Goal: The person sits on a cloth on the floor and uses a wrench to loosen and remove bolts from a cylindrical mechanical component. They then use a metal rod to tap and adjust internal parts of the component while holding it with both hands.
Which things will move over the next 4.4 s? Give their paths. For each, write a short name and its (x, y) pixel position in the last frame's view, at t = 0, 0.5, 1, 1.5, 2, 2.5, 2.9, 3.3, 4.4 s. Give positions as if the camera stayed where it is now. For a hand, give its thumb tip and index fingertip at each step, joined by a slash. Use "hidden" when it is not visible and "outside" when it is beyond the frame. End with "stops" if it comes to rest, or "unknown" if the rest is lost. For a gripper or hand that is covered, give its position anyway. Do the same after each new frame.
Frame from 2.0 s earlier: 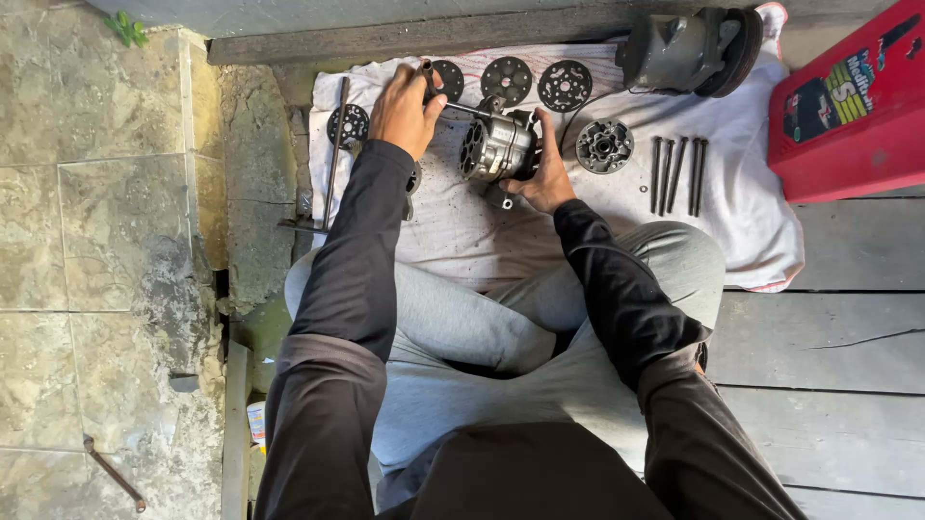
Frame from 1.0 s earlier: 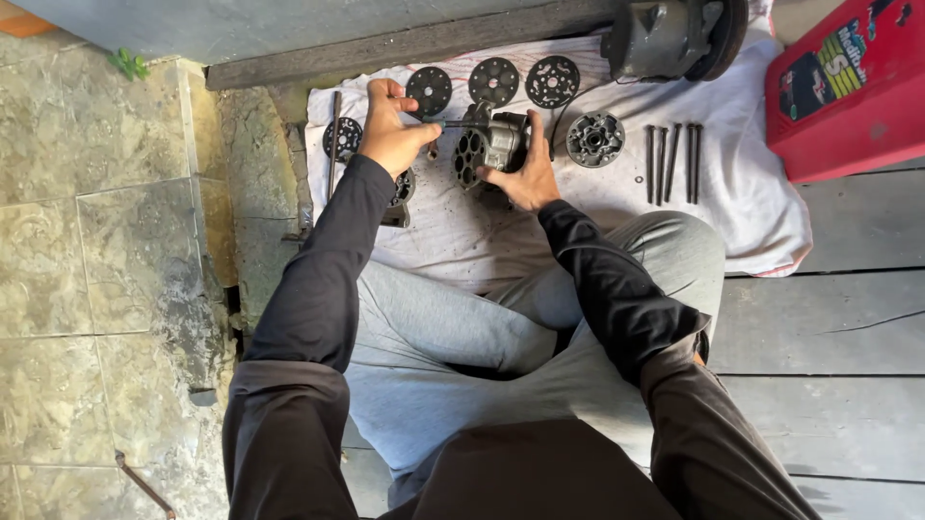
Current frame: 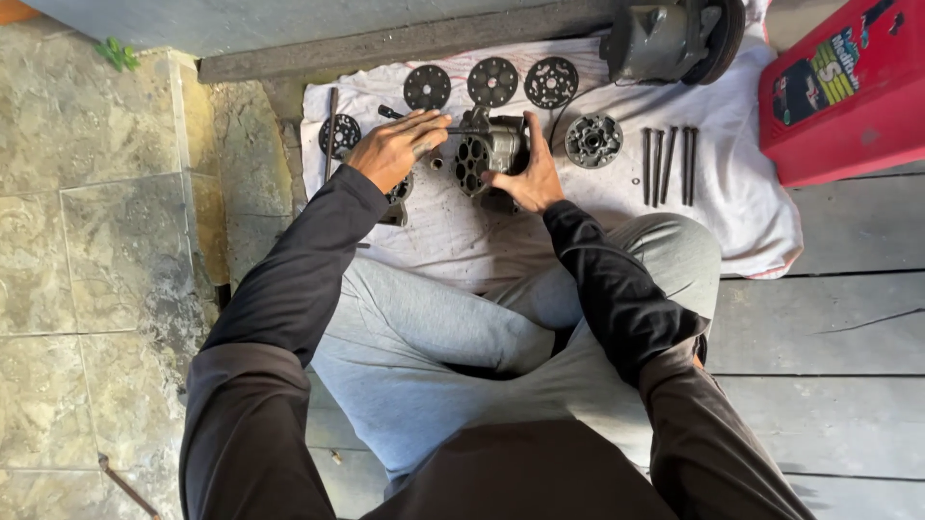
left hand: (435, 137)/(449, 128) (435, 124)/(423, 118) (424, 145)/(416, 115) (432, 153)/(443, 127) (412, 140)/(424, 102) (449, 126)/(443, 128) (440, 159)/(436, 121) (438, 143)/(448, 114) (447, 108)/(442, 109)
right hand: (479, 173)/(525, 105) (479, 170)/(527, 104) (486, 179)/(531, 112) (481, 176)/(525, 107) (482, 173)/(527, 106) (482, 177)/(520, 122) (483, 181)/(515, 128) (484, 176)/(521, 124) (487, 178)/(528, 122)

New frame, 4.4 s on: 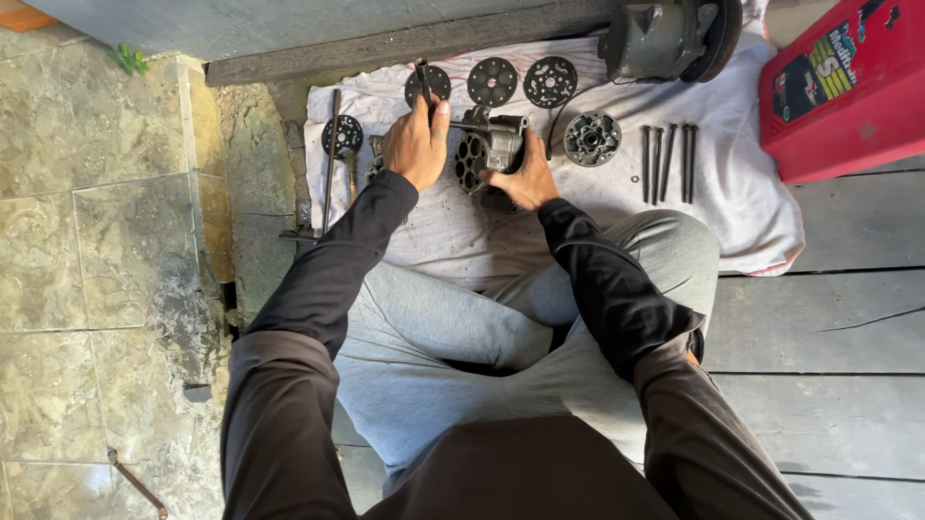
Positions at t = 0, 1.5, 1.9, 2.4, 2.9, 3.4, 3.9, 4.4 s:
cylindrical metal compressor body: (491, 153) (495, 161) (491, 158) (482, 156) (498, 140) stops
Y-shaped socket wrench with teal hub: (432, 117) (433, 113) (427, 110) (402, 128) (424, 105) (430, 103) (429, 111) (430, 112)
left hand: (443, 106)/(438, 107) (444, 113)/(437, 106) (438, 109)/(430, 104) (417, 125)/(407, 123) (434, 107)/(426, 105) (438, 105)/(431, 103) (440, 111)/(431, 111) (440, 114)/(432, 113)
right hand: (482, 175)/(523, 121) (534, 137)/(510, 145) (495, 201)/(526, 130) (491, 218)/(511, 135) (530, 168)/(537, 135) (540, 157)/(536, 139) (545, 142)/(550, 120) (544, 158)/(552, 116)

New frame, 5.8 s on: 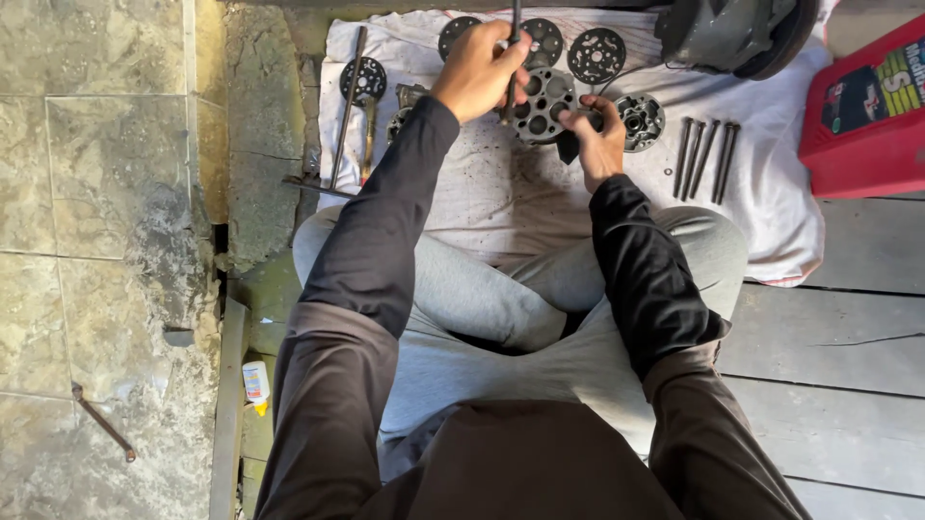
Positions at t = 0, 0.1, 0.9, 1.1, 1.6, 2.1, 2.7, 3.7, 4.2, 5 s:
Y-shaped socket wrench with teal hub: (513, 48) (523, 42) (544, 56) (551, 61) (521, 48) (459, 95) (466, 121) (485, 114) (429, 125) (499, 172)
left hand: (524, 50)/(530, 51) (534, 34)/(536, 44) (557, 57)/(548, 63) (563, 64)/(553, 72) (530, 49)/(527, 61) (448, 90)/(462, 81) (469, 113)/(460, 111) (488, 102)/(484, 102) (429, 109)/(420, 95) (498, 153)/(511, 165)
right hand: (569, 117)/(580, 102) (574, 113)/(578, 103) (580, 123)/(585, 101) (583, 126)/(587, 102) (582, 121)/(595, 101) (573, 118)/(608, 101) (515, 151)/(571, 129) (565, 127)/(580, 121) (577, 119)/(565, 129) (591, 114)/(572, 122)

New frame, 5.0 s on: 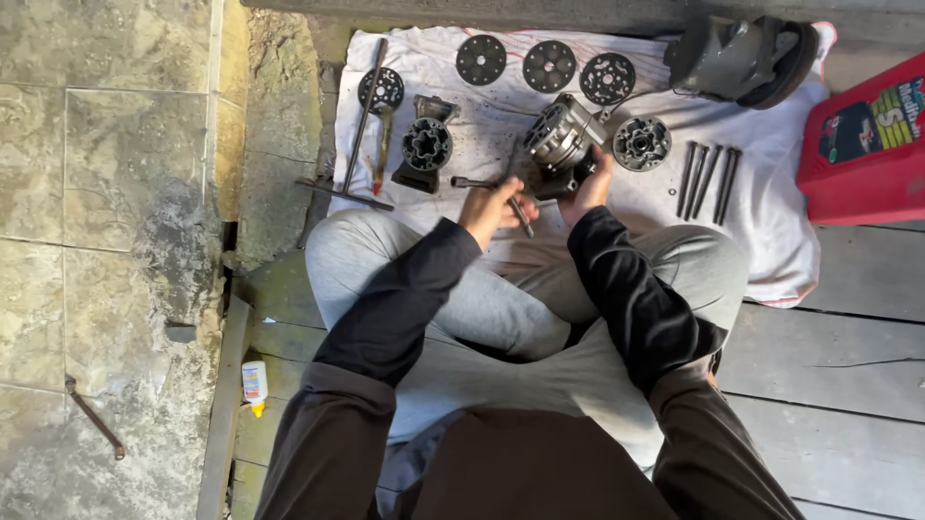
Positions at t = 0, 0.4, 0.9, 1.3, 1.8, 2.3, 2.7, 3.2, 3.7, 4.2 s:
cylindrical metal compressor body: (562, 140) (560, 138) (559, 149) (556, 149) (544, 153) (544, 151) (538, 150) (545, 147) (563, 146) (556, 149)
Y-shaped socket wrench with teal hub: (507, 191) (461, 167) (470, 160) (474, 161) (478, 163) (481, 169) (506, 166) (459, 146) (471, 136) (454, 137)
left hand: (508, 172)/(518, 184) (461, 148)/(477, 164) (479, 145)/(487, 171) (495, 149)/(493, 168) (499, 150)/(494, 169) (500, 161)/(496, 177) (526, 160)/(525, 163) (472, 140)/(476, 141) (487, 131)/(490, 130) (468, 131)/(470, 134)
right hand: (597, 140)/(578, 147) (586, 143)/(573, 146) (584, 154)/(600, 135) (576, 156)/(593, 127) (548, 174)/(571, 121) (555, 166)/(602, 104) (524, 175)/(561, 126) (555, 147)/(575, 129) (606, 142)/(573, 141) (591, 157)/(569, 155)

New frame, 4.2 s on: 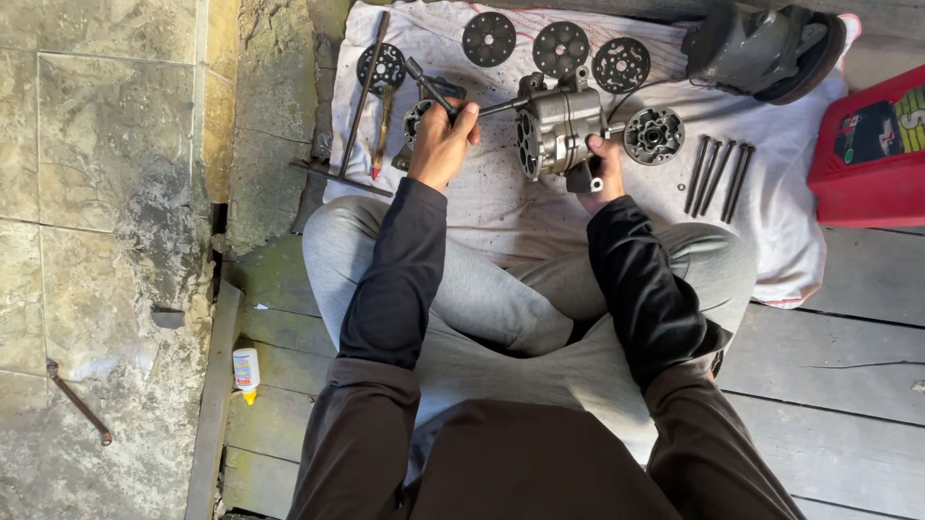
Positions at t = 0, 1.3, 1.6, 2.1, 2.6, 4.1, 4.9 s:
Y-shaped socket wrench with teal hub: (458, 116) (468, 113) (472, 111) (482, 117) (480, 109) (457, 108) (477, 105)
left hand: (473, 110)/(475, 113) (486, 104)/(482, 114) (493, 106)/(484, 116) (505, 112)/(489, 111) (506, 112)/(496, 100) (473, 95)/(468, 107) (502, 106)/(486, 72)
right hand: (597, 141)/(574, 139) (587, 135)/(590, 132) (587, 137)/(591, 129) (607, 143)/(593, 142) (603, 127)/(578, 136) (584, 150)/(606, 110) (613, 137)/(587, 135)

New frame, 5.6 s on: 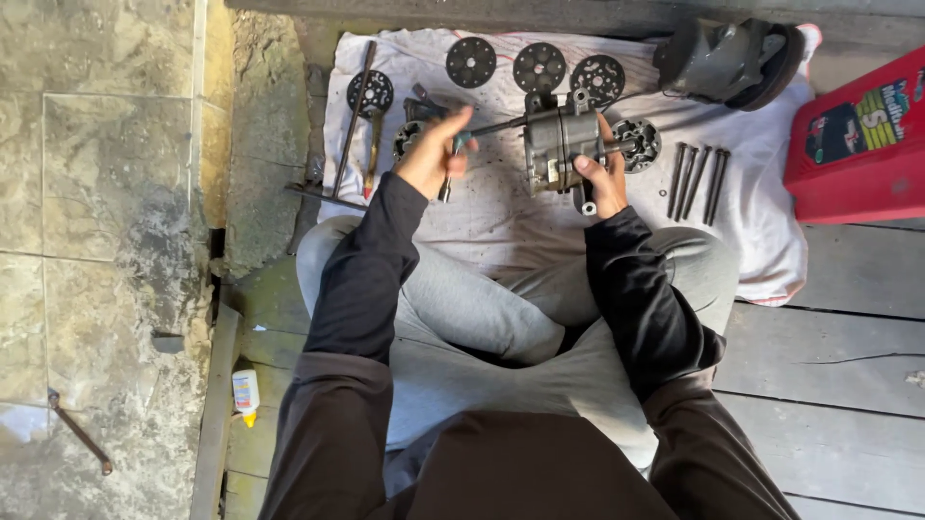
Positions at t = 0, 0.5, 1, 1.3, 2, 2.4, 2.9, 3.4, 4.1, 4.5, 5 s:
Y-shaped socket wrench with teal hub: (458, 139) (461, 133) (450, 143) (459, 125) (469, 114) (456, 126) (454, 122) (460, 130) (453, 123) (461, 129) (453, 128)
left hand: (469, 106)/(465, 120) (473, 153)/(467, 109) (440, 98)/(454, 132) (453, 116)/(483, 112) (455, 119)/(427, 75) (473, 131)/(469, 122) (441, 117)/(460, 107) (450, 128)/(441, 94) (433, 129)/(415, 72) (454, 113)/(460, 137) (467, 140)/(464, 130)
right hand: (575, 161)/(592, 112) (596, 151)/(583, 148) (579, 161)/(574, 163) (586, 156)/(574, 153) (600, 152)/(578, 150) (583, 159)/(590, 124) (586, 161)/(586, 137) (589, 161)/(594, 127) (589, 161)/(584, 132) (593, 156)/(589, 147) (592, 156)/(588, 148)

